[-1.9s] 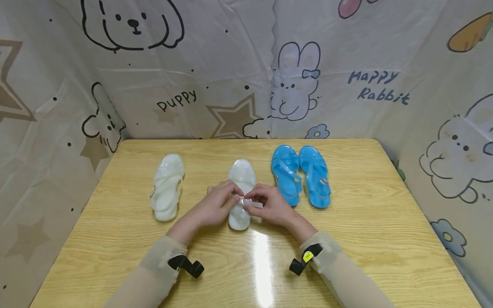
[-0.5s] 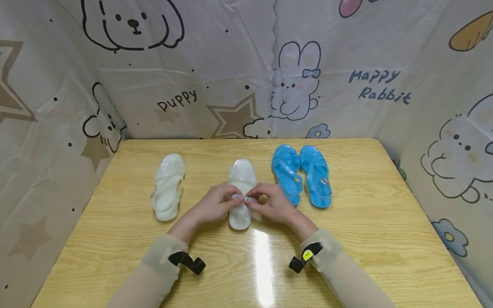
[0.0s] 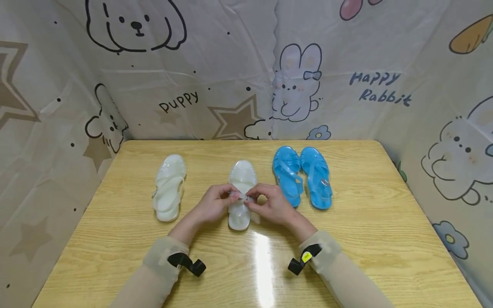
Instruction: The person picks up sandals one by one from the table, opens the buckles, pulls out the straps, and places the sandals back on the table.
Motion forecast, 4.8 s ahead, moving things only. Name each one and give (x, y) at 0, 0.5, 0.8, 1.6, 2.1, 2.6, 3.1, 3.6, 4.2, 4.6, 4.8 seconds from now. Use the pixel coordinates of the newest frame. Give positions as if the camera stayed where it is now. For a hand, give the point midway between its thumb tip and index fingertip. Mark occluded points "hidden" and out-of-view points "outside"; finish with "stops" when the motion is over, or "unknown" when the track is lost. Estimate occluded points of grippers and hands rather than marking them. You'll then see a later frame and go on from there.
white jelly sandal: (241, 194) (242, 194) (242, 195) (243, 189) (251, 179) (257, 177) stops
left hand: (241, 195) (229, 190) (232, 190) (219, 164) (228, 151) (234, 151) (221, 161) (185, 162) (158, 175) (161, 186) (160, 186)
right hand: (246, 199) (249, 201) (248, 201) (250, 193) (260, 184) (264, 181) (262, 178) (240, 185) (203, 191) (185, 185) (181, 185)

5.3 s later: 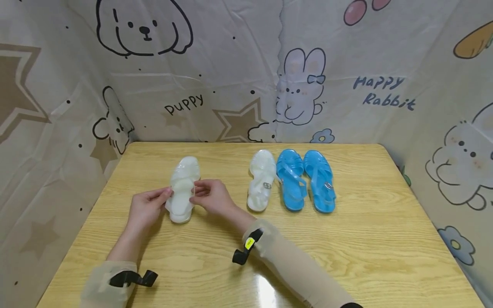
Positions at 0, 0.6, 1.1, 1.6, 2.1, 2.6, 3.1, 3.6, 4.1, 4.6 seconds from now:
white jelly sandal: (183, 189) (206, 192) (217, 195) stops
left hand: (173, 188) (198, 194) (208, 197) (207, 205) stops
right hand: (193, 190) (219, 193) (230, 196) (227, 188) (208, 201) (212, 204) stops

